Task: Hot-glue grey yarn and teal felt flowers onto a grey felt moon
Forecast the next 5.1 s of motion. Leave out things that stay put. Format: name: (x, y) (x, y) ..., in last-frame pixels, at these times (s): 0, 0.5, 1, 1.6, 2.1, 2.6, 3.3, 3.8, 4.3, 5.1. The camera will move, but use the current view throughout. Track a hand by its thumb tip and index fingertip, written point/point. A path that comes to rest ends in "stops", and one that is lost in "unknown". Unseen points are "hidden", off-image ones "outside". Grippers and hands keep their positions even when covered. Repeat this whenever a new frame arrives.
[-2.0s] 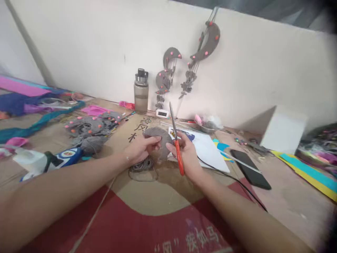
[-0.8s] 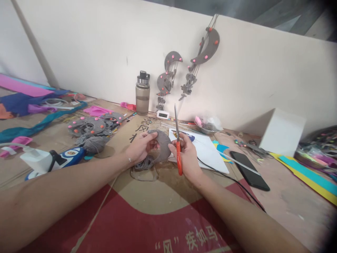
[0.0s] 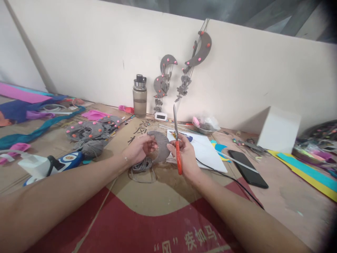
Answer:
plain grey felt moon: (162, 143) (166, 138) (164, 137) (164, 138) (164, 137) (160, 137) (155, 131) (155, 131) (155, 130) (161, 133)
left hand: (156, 138)/(153, 140) (164, 151)/(162, 146) (155, 134)/(157, 141) (156, 135)/(152, 138) (155, 138)/(148, 132) (159, 141)/(161, 143) (155, 133)/(155, 138) stops

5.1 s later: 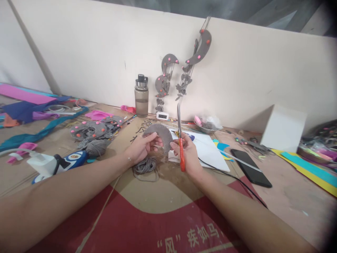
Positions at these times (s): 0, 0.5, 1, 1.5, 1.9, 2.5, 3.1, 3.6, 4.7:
scissors with red and yellow handles: (181, 141) (184, 139) (184, 139) (182, 140) (183, 140) (181, 141) (176, 144) (178, 143) (175, 145)
plain grey felt moon: (163, 132) (165, 131) (166, 131) (165, 131) (165, 130) (164, 134) (154, 134) (151, 133) (146, 125)
left hand: (158, 134)/(158, 138) (144, 126)/(154, 133) (167, 149)/(167, 152) (168, 151)/(165, 156) (155, 132)/(156, 133) (153, 131)/(152, 133) (158, 138)/(160, 138) (157, 133)/(155, 136) (149, 129)/(152, 123)
right hand: (170, 143)/(177, 135) (174, 141)/(179, 135) (173, 142)/(180, 135) (171, 142)/(179, 134) (172, 142)/(179, 135) (170, 142)/(178, 135) (167, 147)/(173, 135) (167, 146)/(174, 135) (165, 148)/(172, 136)

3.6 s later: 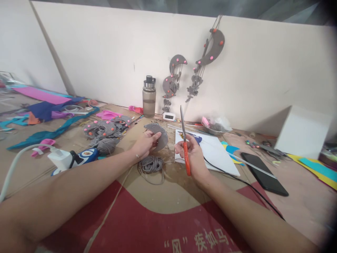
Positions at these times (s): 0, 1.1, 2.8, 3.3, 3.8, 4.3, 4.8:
scissors with red and yellow handles: (185, 144) (182, 146) (179, 194) (183, 191) stops
plain grey felt moon: (159, 133) (154, 125) (150, 139) (153, 138) stops
left hand: (165, 133)/(162, 136) (157, 129)/(160, 123) (147, 139)/(149, 133) (146, 128)/(147, 128) (152, 133)/(155, 132) (155, 135)/(157, 138) (160, 143)/(164, 145)
right hand: (175, 146)/(182, 136) (173, 149)/(180, 137) (193, 214)/(175, 187) (172, 161)/(168, 158) (155, 166)/(152, 166) (158, 164)/(151, 163) (157, 163)/(152, 162)

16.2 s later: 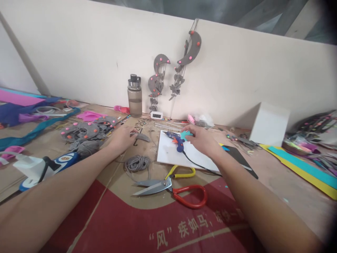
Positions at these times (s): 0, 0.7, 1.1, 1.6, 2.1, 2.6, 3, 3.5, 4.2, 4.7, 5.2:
plain grey felt moon: (142, 137) (140, 137) (139, 133) (141, 131) (149, 134) (161, 135) (160, 132) (164, 131) (149, 124) (136, 130) (131, 132)
teal felt flower: (186, 136) (191, 146) (189, 146) stops
left hand: (138, 135)/(138, 133) (133, 139)/(132, 134) (138, 135)/(135, 135) (138, 131)/(140, 129) (145, 132)/(146, 129) (159, 132)/(162, 138) (158, 138)/(157, 136) (154, 131)/(157, 139) (144, 130)/(142, 133) (130, 134)/(127, 131) (128, 120)/(129, 118)
right hand: (188, 138)/(182, 134) (193, 146)/(188, 144) (192, 146)/(187, 143) (187, 140)/(186, 137) (165, 143)/(165, 138) (167, 148)/(166, 147) (174, 135)/(177, 122) (176, 132)/(175, 140) (166, 143)/(165, 145) (161, 154)/(159, 154) (155, 137)/(156, 138)

